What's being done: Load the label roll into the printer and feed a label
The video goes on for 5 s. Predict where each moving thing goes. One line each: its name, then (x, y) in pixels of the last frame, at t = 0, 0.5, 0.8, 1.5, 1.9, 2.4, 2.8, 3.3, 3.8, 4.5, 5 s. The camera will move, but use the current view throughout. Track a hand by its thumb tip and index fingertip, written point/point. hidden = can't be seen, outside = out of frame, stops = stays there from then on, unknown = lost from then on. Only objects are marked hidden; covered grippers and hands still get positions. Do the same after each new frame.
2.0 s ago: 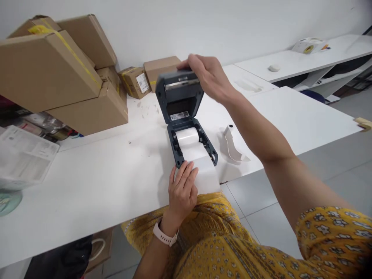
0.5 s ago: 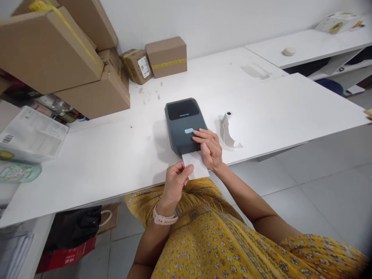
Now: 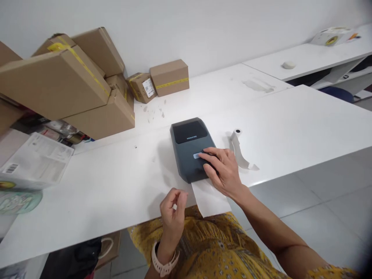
dark grey label printer: (193, 149) (192, 148) (194, 149) (195, 146) (189, 133) (190, 128) (189, 127) (190, 130) (189, 131) (190, 127) (189, 126)
large wide white label roll: (210, 198) (210, 198) (210, 198) (210, 198) (210, 198) (189, 142) (190, 143) (218, 121) (215, 127) stops
small narrow white label roll: (236, 137) (236, 137) (236, 137) (236, 137) (236, 137) (236, 137) (236, 137) (236, 137) (236, 137) (191, 149) (190, 151)
left hand: (183, 191)/(187, 200) (186, 181)/(174, 162) (185, 181)/(174, 162) (171, 167)/(169, 147) (179, 146)/(171, 138) (180, 150)/(175, 141) stops
right hand: (206, 163)/(198, 156) (199, 169)/(197, 159) (224, 165)/(217, 148) (228, 151)/(213, 130) (180, 61)/(181, 55) (184, 145)/(179, 132) (194, 152)/(176, 136) (219, 124)/(211, 106) (241, 125)/(234, 117) (189, 152)/(183, 144) (195, 155)/(188, 159)

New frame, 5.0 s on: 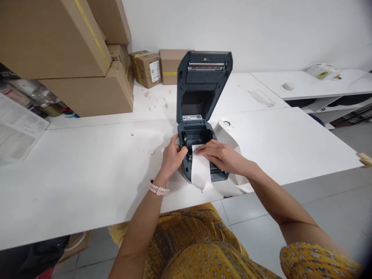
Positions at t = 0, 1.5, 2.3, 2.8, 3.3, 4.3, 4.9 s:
dark grey label printer: (199, 122) (199, 122) (199, 123) (197, 123) (204, 144) (200, 148) (201, 147)
small narrow white label roll: (199, 150) (201, 148) (205, 152) (207, 153) (219, 187) (219, 192) (217, 188)
left hand: (184, 148)/(179, 134) (188, 145)/(180, 137) (191, 152)/(177, 137) (217, 204)/(214, 182) (211, 200)/(218, 199) (216, 186)/(208, 198) (181, 187)/(182, 179)
right hand: (205, 155)/(195, 158) (213, 177)/(199, 172) (214, 184)/(201, 178) (231, 34)/(217, 33) (230, 159)/(215, 146) (226, 168)/(210, 158) (217, 173)/(209, 159)

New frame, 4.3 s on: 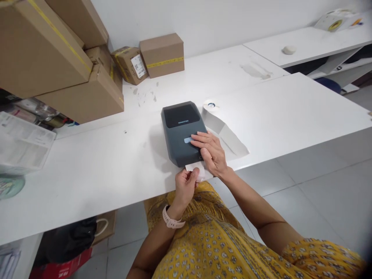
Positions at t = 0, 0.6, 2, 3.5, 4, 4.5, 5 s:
dark grey label printer: (185, 134) (184, 133) (182, 113) (179, 117) (182, 115) (181, 112) (179, 111)
large wide white label roll: (211, 109) (211, 109) (211, 109) (211, 109) (201, 105) (182, 129) (176, 129)
small narrow white label roll: (196, 170) (195, 167) (183, 136) (229, 123) stops
left hand: (200, 167)/(197, 179) (165, 171)/(168, 164) (173, 137)/(162, 116) (171, 138)/(166, 119) (172, 138)/(163, 117) (171, 139)/(164, 119) (171, 137)/(165, 120)
right hand: (203, 148)/(189, 142) (195, 154)/(188, 143) (181, 135)/(176, 134) (217, 116)/(212, 97) (194, 115)/(187, 104) (176, 143)/(174, 127) (186, 169)/(177, 150)

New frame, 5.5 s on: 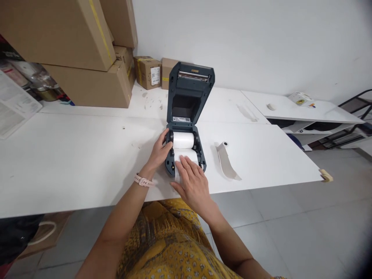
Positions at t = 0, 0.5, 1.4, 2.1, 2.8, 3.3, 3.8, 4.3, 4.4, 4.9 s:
dark grey label printer: (186, 124) (187, 125) (188, 133) (183, 146) stops
large wide white label roll: (184, 140) (185, 142) (187, 144) (189, 187) (189, 187) (191, 188) (195, 183) stops
left hand: (171, 141)/(169, 128) (190, 163)/(192, 153) (192, 200)/(200, 183) unknown
right hand: (172, 180)/(175, 162) (173, 184)/(175, 167) (228, 93)/(205, 96) (200, 157)/(208, 139) (203, 158)/(206, 140) (201, 159)/(205, 140) (189, 159)/(187, 154) (211, 165)/(208, 147) stops

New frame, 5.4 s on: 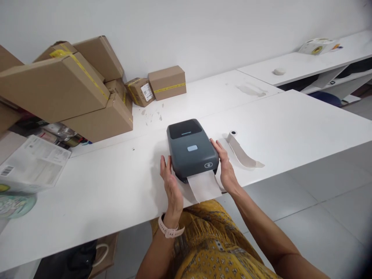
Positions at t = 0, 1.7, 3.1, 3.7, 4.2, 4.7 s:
dark grey label printer: (192, 149) (187, 132) (187, 129) stops
large wide white label roll: (205, 186) (216, 121) (213, 131) stops
small narrow white label roll: (232, 137) (232, 137) (188, 146) (186, 151) stops
left hand: (169, 174)/(166, 155) (175, 151)/(164, 135) (176, 152)/(169, 136) (177, 152)/(170, 136) (181, 149)/(173, 137) (182, 148)/(173, 136)
right hand: (222, 157)/(211, 139) (221, 122)/(210, 108) (186, 151)/(180, 146) (194, 168)/(184, 162) (193, 177)/(183, 168) (195, 178)/(185, 171)

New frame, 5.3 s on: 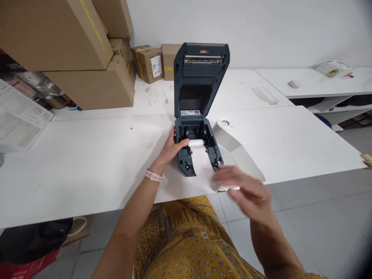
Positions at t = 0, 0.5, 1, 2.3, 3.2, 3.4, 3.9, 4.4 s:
dark grey label printer: (196, 119) (197, 122) (200, 142) (200, 142) (198, 139) (200, 142) (201, 125) (198, 119)
small narrow white label roll: (196, 143) (196, 143) (196, 143) (204, 181) (211, 178) stops
left hand: (190, 138)/(182, 124) (183, 154)/(174, 142) (187, 160)/(172, 140) (216, 174)/(210, 181) (175, 139)/(176, 145) (173, 140)/(176, 137) (180, 140)/(177, 134) (186, 140)/(177, 129)
right hand: (227, 185)/(218, 178) (229, 20)/(206, 36) (221, 160)/(212, 153) (214, 157)/(219, 136) (202, 156)/(200, 155) (220, 163)/(220, 146) (225, 126)/(243, 91) (195, 126)/(189, 125)

